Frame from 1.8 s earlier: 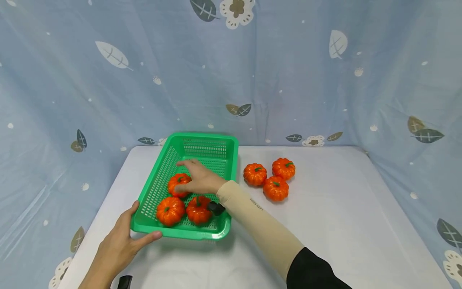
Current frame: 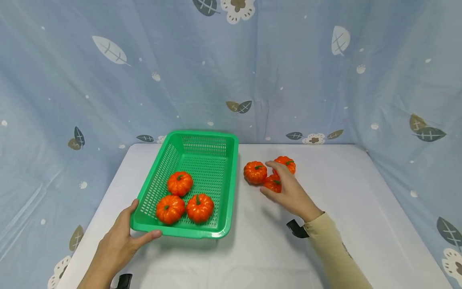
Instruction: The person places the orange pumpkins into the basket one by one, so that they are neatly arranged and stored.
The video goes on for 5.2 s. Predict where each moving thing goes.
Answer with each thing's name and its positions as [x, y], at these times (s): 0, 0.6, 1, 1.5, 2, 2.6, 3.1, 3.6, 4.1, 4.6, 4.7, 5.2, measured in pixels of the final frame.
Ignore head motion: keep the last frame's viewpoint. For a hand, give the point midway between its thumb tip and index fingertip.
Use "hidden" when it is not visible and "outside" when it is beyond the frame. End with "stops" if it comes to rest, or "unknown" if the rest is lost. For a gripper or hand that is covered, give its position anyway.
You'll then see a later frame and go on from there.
small orange pumpkin: [274, 186] [276, 186] [275, 187] [274, 191] [274, 193] [275, 193] [276, 193] [273, 188] [269, 181] [260, 176] [257, 175] [245, 173]
right hand: [262, 177] [269, 184] [271, 185] [269, 191] [270, 193] [271, 194] [271, 194] [270, 190] [265, 184] [255, 178] [252, 177] [240, 176]

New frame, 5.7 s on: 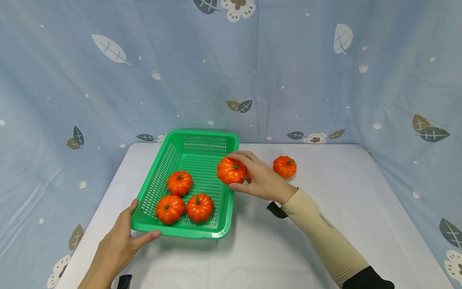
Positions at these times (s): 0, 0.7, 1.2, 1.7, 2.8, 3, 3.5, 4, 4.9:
small orange pumpkin: [232, 171] [216, 167] [211, 169] [206, 172] [206, 184] stops
right hand: [226, 173] [210, 169] [204, 169] [199, 173] [201, 186] [201, 186] [199, 186] [196, 181] [213, 161]

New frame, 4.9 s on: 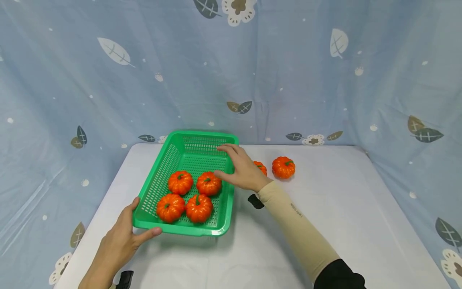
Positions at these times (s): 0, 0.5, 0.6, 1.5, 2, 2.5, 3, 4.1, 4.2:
small orange pumpkin: [259, 169] [259, 169] [259, 169] [253, 171] [253, 170] [253, 171] [252, 170] [253, 150] [252, 148]
right hand: [213, 160] [241, 152] [244, 154] [247, 172] [249, 171] [249, 171] [248, 171] [249, 150] [249, 148]

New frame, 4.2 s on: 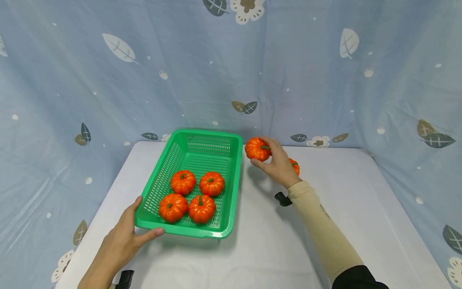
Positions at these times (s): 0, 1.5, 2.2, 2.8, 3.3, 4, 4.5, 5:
small orange pumpkin: [258, 149] [229, 135] [211, 128] [199, 143] [195, 151] [196, 157] [195, 159] [193, 161]
right hand: [253, 149] [223, 134] [206, 127] [196, 141] [192, 149] [192, 155] [191, 156] [189, 158]

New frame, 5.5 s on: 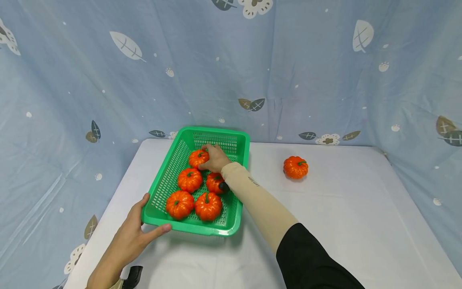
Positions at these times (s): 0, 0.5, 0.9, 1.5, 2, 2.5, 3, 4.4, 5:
right hand: [197, 157] [197, 152] [197, 147] [219, 138] [253, 152] [286, 158] [294, 166] stops

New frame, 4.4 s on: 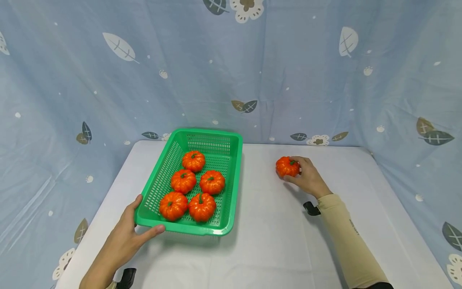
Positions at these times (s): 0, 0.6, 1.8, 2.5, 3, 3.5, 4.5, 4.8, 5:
small orange pumpkin: [287, 167] [287, 166] [280, 162] [263, 150] [246, 143] [224, 143] [216, 157] stops
right hand: [287, 169] [287, 169] [280, 165] [263, 151] [244, 145] [222, 145] [213, 156] stops

